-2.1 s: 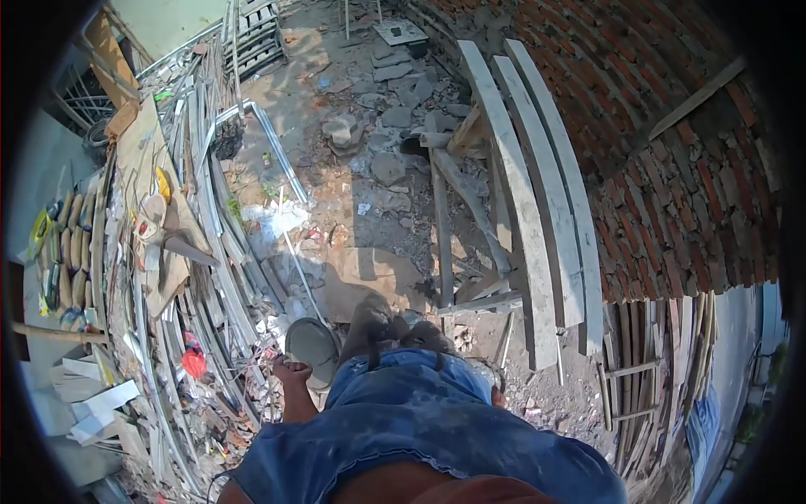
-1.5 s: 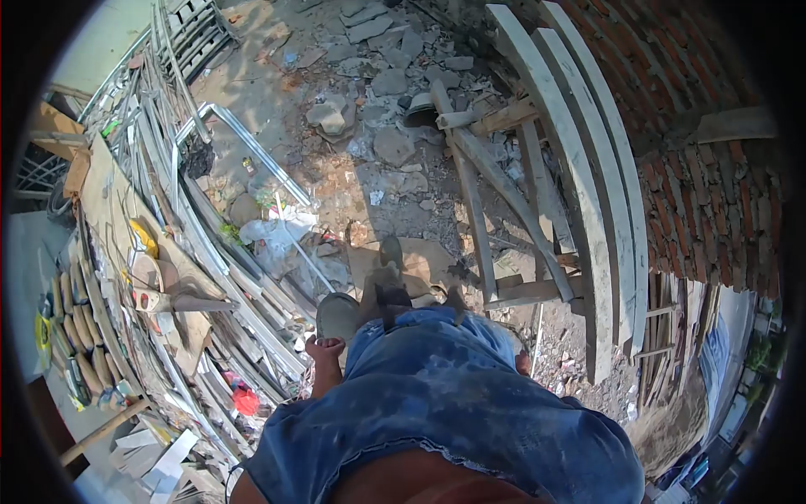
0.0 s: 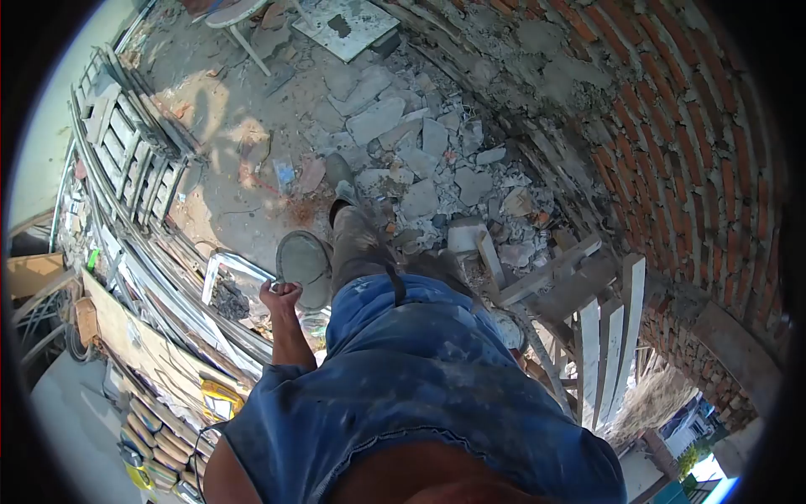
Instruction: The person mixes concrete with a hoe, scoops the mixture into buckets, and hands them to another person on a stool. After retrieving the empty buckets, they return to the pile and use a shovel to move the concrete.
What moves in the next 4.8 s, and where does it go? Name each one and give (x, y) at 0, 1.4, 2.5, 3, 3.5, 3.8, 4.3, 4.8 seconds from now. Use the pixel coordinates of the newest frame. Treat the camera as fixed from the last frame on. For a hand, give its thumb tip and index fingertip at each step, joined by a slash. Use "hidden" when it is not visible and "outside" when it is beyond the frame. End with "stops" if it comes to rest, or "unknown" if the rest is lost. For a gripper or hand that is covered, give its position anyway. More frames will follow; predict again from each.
mortar-filled bucket: (304, 267) (279, 136) (285, 144) stops
mortar-filled bucket: (506, 331) (337, 72) (317, 98) (306, 92) stops
left hand: (269, 278)/(275, 288) (258, 134)/(259, 140) (168, 61)/(162, 66) (131, 81)/(132, 79) unknown
right hand: (507, 347)/(508, 355) (307, 53)/(324, 52) (286, 80)/(298, 79) (277, 77)/(279, 67) (353, 116)/(369, 111) (345, 121)/(359, 119) (441, 178)/(451, 175) (481, 224)/(491, 223)

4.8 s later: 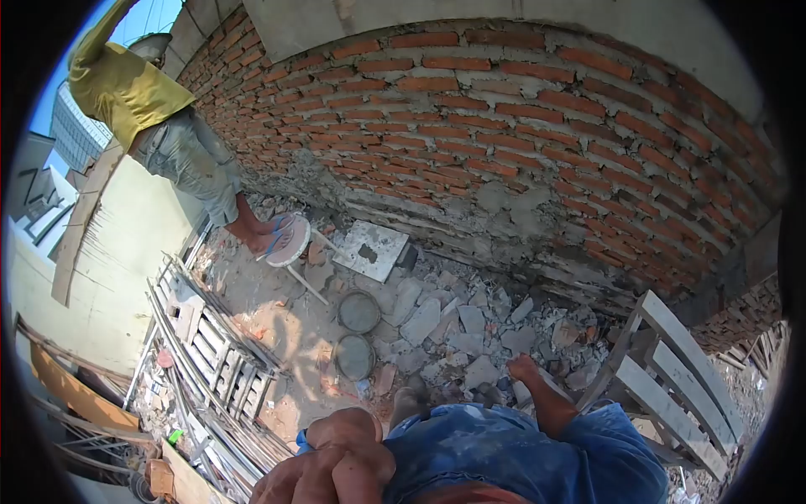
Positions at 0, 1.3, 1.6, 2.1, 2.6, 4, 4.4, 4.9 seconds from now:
left hand: outside (354, 383)/(351, 386) (380, 396)/(377, 397) (459, 417)/(456, 416) (480, 414)/(475, 415) (509, 463)/(507, 453) outside unknown
right hand: (508, 360)/(519, 357) (447, 357)/(454, 360) (469, 366)/(475, 363) (656, 348)/(651, 345) (680, 377)/(691, 366) (676, 378)/(688, 365) (677, 384)/(689, 371) (679, 384)/(690, 372)

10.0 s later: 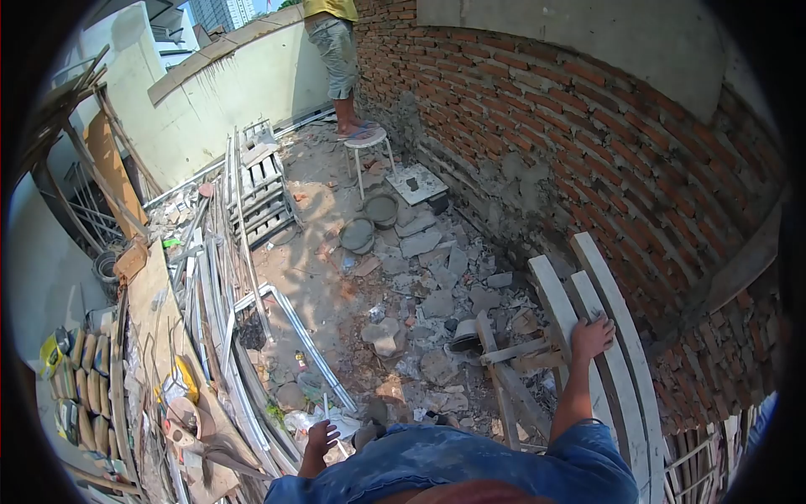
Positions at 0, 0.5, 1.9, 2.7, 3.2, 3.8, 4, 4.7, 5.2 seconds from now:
left hand: (326, 419)/(330, 417) (341, 429)/(345, 428) (363, 423)/(364, 424) (367, 428)/(368, 429) (370, 429)/(369, 431) (372, 423)/(372, 424) (370, 420)/(371, 421) (374, 414)/(374, 415) (375, 420)/(376, 424)

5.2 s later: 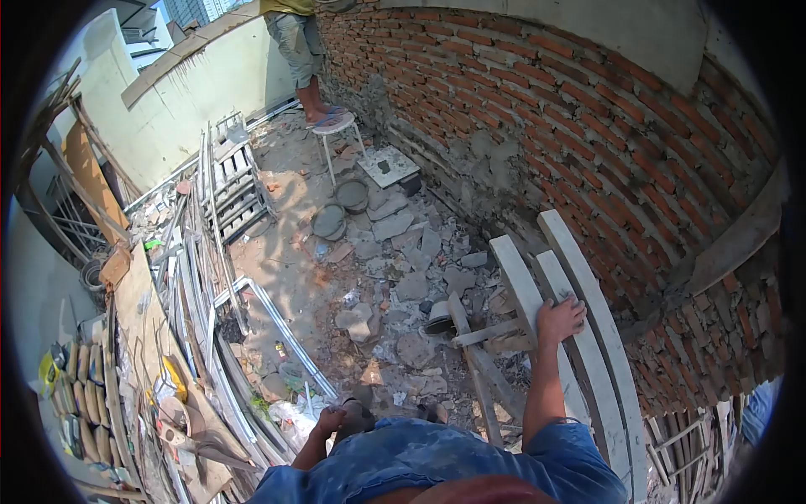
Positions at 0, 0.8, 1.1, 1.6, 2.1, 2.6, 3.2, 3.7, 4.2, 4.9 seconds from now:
left hand: (345, 407)/(346, 411) (340, 401)/(341, 404) (317, 408)/(319, 409) (309, 424)/(313, 425) (312, 410)/(314, 412) (319, 414)/(322, 415) (314, 392)/(318, 392) (330, 402)/(328, 403) (325, 404)/(326, 404) (285, 348)/(289, 351)

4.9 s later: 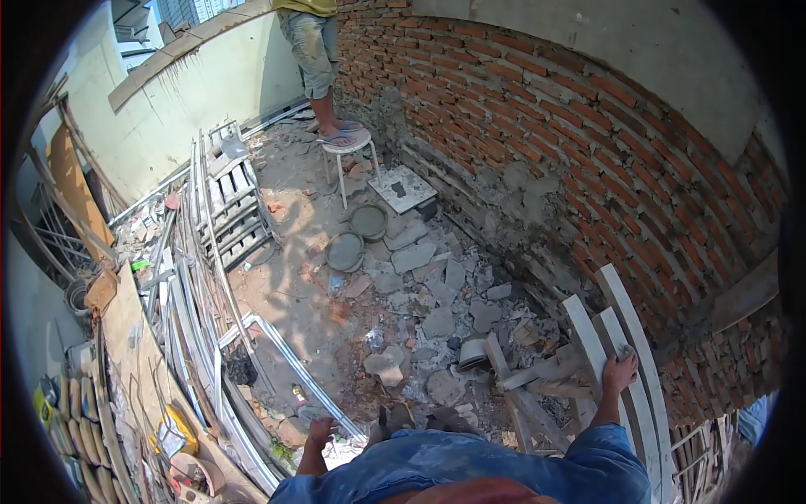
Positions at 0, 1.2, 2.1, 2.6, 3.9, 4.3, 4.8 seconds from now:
empty cement-stained bucket: outside outside (336, 70) hidden (378, 420) (399, 381) (567, 421)
empty whitish bucket: (472, 355) (472, 355) (472, 355) (472, 355) (466, 342) (454, 329) (533, 453)
left hand: (331, 416)/(334, 416) (330, 373)/(333, 373) (333, 387)/(335, 390) unknown
right hand: (615, 356)/(630, 346) (575, 273)/(587, 264) (340, 38)/(345, 47) unknown

